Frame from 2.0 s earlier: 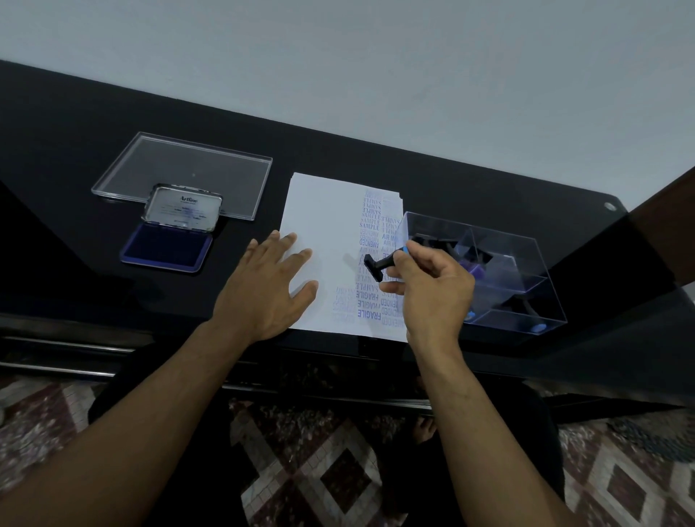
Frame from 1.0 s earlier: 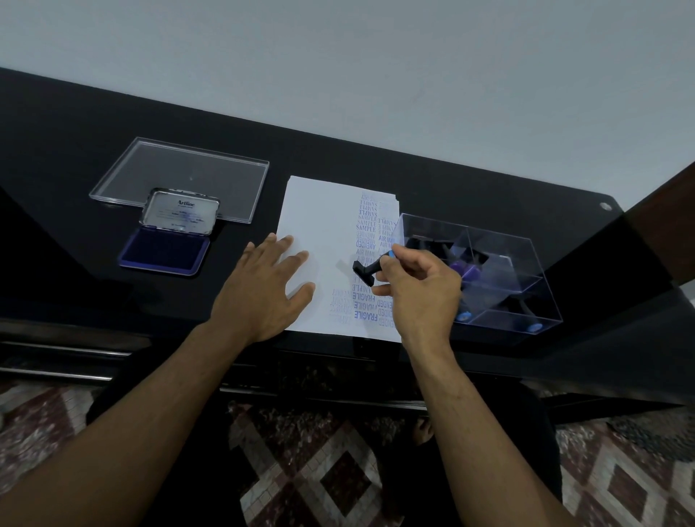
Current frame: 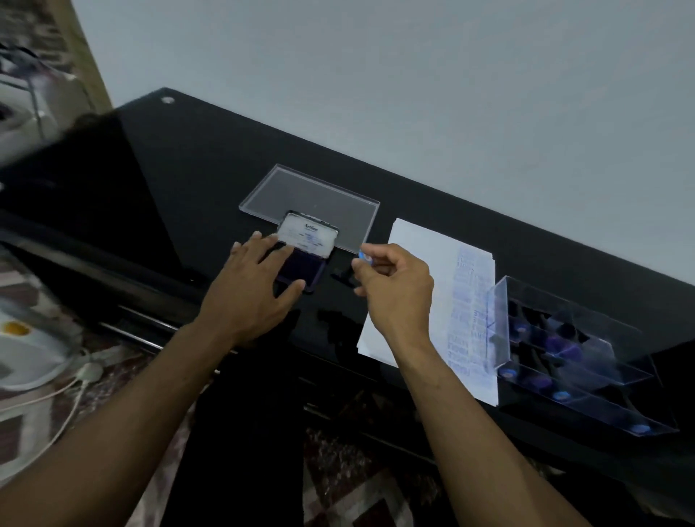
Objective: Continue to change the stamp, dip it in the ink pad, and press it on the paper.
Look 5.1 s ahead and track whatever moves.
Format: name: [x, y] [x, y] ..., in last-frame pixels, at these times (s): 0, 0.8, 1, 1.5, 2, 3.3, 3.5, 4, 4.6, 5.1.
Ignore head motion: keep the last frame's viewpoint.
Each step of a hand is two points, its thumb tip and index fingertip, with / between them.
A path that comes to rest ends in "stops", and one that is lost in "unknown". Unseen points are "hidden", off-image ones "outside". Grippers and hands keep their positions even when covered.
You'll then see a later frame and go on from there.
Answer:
black stamp with blue cap: [354, 271] [293, 245] [293, 245] [292, 247] [292, 248] [362, 262] [406, 284] [464, 317] [452, 320] [448, 320]
left hand: [301, 280]/[286, 244] [259, 271]/[249, 243] [259, 271]/[249, 243] [259, 271]/[248, 243] [259, 271]/[249, 243] [324, 278]/[312, 242] [362, 290]/[353, 250] [418, 317]/[412, 279] [417, 318]/[407, 286] [416, 319]/[406, 286]
right hand: [361, 260]/[363, 248] [292, 242]/[295, 227] [291, 241]/[294, 227] [290, 245]/[293, 232] [290, 245]/[293, 231] [366, 257]/[369, 244] [412, 278]/[414, 266] [468, 311]/[470, 297] [454, 314]/[458, 300] [450, 315]/[455, 300]

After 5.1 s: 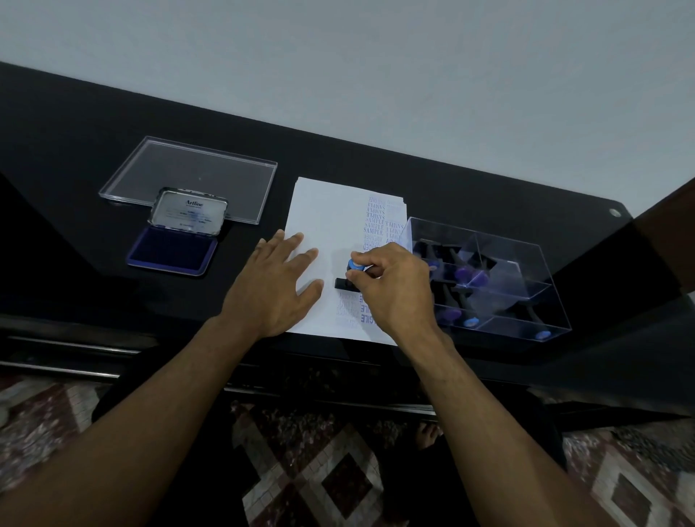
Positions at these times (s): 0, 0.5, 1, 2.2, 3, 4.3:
black stamp with blue cap: [352, 275] [351, 276] [350, 277] [349, 277] [396, 253] [396, 262]
right hand: [352, 269]/[356, 252] [349, 270]/[353, 258] [350, 266]/[352, 258] [351, 270]/[351, 269] [412, 248]/[419, 239] [412, 257]/[419, 245]

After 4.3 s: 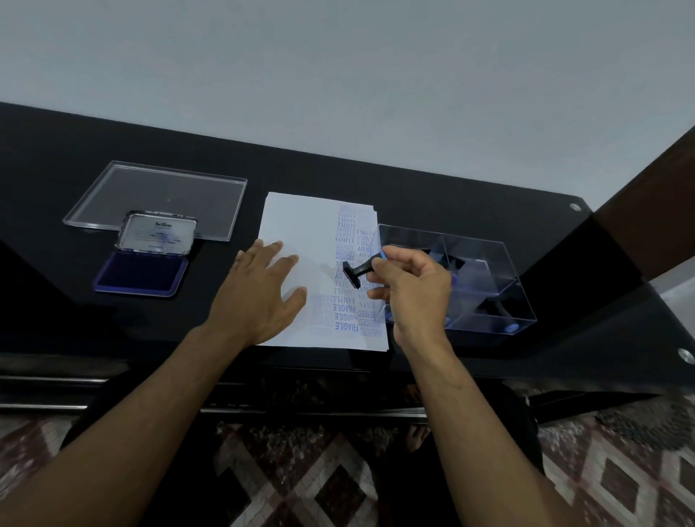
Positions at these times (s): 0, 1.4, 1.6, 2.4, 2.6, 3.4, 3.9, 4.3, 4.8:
black stamp with blue cap: [364, 268] [490, 303] [485, 303] hidden hidden hidden hidden hidden [478, 314]
black stamp with purple cap: [445, 270] [445, 270] [445, 270] [445, 270] [444, 271] [466, 260] [469, 260] [450, 248] [284, 247]
left hand: [301, 288]/[293, 256] [449, 295]/[435, 263] [450, 294]/[436, 263] [442, 271]/[428, 244] [438, 261]/[426, 236] [436, 262]/[422, 238] [437, 262]/[424, 238] [404, 255]/[395, 228] [221, 274]/[202, 239]
right hand: [378, 263]/[384, 250] [492, 302]/[492, 300] [500, 306]/[494, 306] [471, 273]/[469, 262] [464, 273]/[453, 265] [467, 260]/[471, 248] [476, 255]/[480, 244] [454, 244]/[459, 232] [278, 257]/[275, 234]

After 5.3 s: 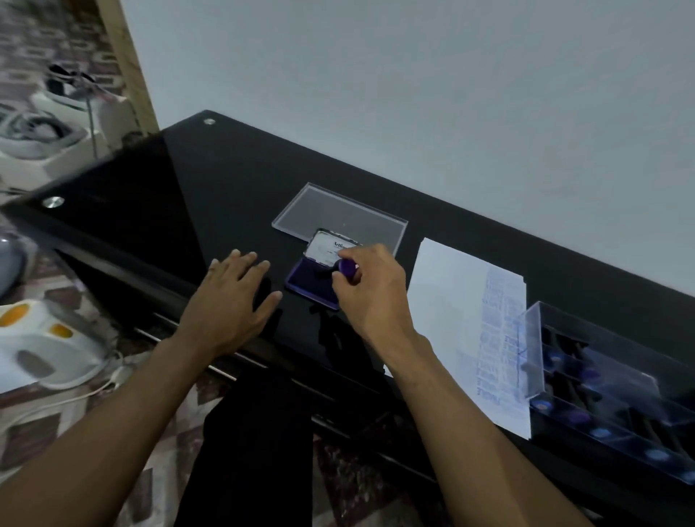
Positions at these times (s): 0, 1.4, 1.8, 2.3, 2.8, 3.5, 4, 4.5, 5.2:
black stamp with purple cap: [342, 268] [319, 264] [319, 265] [319, 264] [319, 264] [321, 263] [398, 284] [492, 327] [485, 335]
left hand: [278, 294]/[262, 267] [280, 287]/[267, 261] [281, 287]/[268, 261] [281, 286]/[269, 260] [280, 286]/[268, 260] [281, 286]/[269, 257] [359, 296]/[347, 260] [444, 332]/[435, 292] [445, 333]/[433, 298]
right hand: [339, 269]/[339, 251] [319, 258]/[316, 256] [317, 260]/[316, 252] [317, 262]/[316, 257] [320, 255]/[317, 253] [323, 261]/[320, 247] [396, 284]/[400, 262] [491, 324]/[495, 306] [482, 334]/[488, 313]

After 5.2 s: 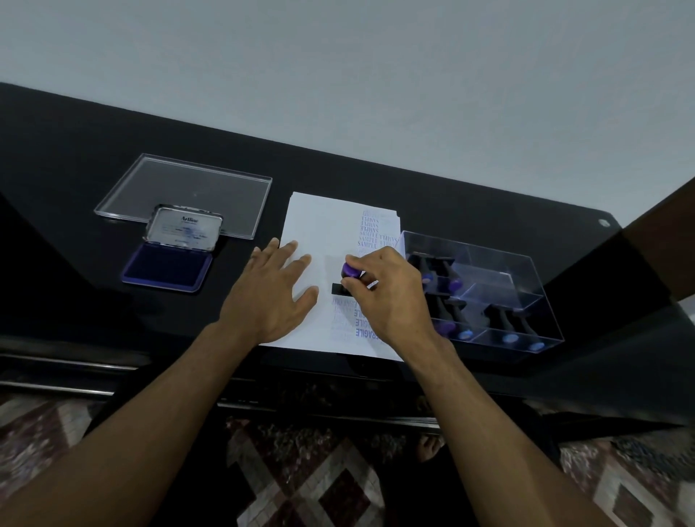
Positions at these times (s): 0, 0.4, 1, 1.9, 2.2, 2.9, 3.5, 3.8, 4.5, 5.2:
black stamp with purple cap: [349, 277] [347, 279] [347, 281] [345, 281] [345, 281] [346, 281] [372, 263] [384, 264] [382, 267] [345, 255]
left hand: [315, 286]/[306, 253] [315, 286]/[305, 254] [314, 286]/[305, 254] [315, 286]/[305, 254] [315, 286]/[305, 254] [315, 285]/[305, 253] [313, 285]/[304, 253] [315, 285]/[305, 254] [315, 286]/[305, 254] [291, 277]/[277, 235]
right hand: [347, 277]/[350, 255] [345, 278]/[350, 256] [345, 278]/[350, 259] [345, 276]/[347, 262] [345, 279]/[348, 266] [345, 277]/[348, 261] [378, 257]/[384, 243] [394, 256]/[404, 243] [393, 260]/[402, 245] [350, 248]/[358, 233]

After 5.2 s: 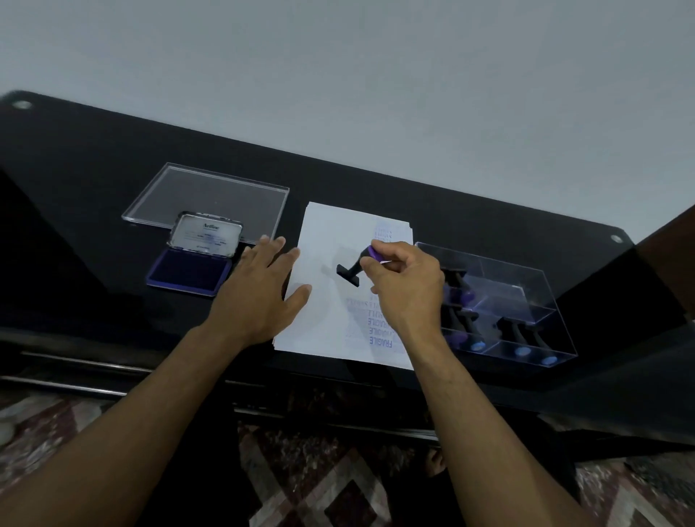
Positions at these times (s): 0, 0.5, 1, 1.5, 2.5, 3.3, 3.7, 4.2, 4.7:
black stamp with purple cap: [361, 264] [236, 243] [183, 246] [178, 252] [183, 255] [184, 253] [192, 247] [308, 262] [378, 276]
left hand: [307, 284]/[294, 243] [176, 284]/[160, 251] [135, 286]/[121, 262] [137, 285]/[124, 259] [138, 285]/[124, 258] [137, 283]/[124, 256] [138, 281]/[122, 254] [253, 278]/[242, 247] [328, 281]/[321, 251]
right hand: [366, 257]/[374, 243] [235, 240]/[240, 221] [182, 244]/[180, 226] [176, 248]/[177, 236] [177, 257]/[182, 236] [179, 255]/[181, 234] [193, 245]/[191, 225] [307, 258]/[309, 239] [379, 273]/[380, 255]

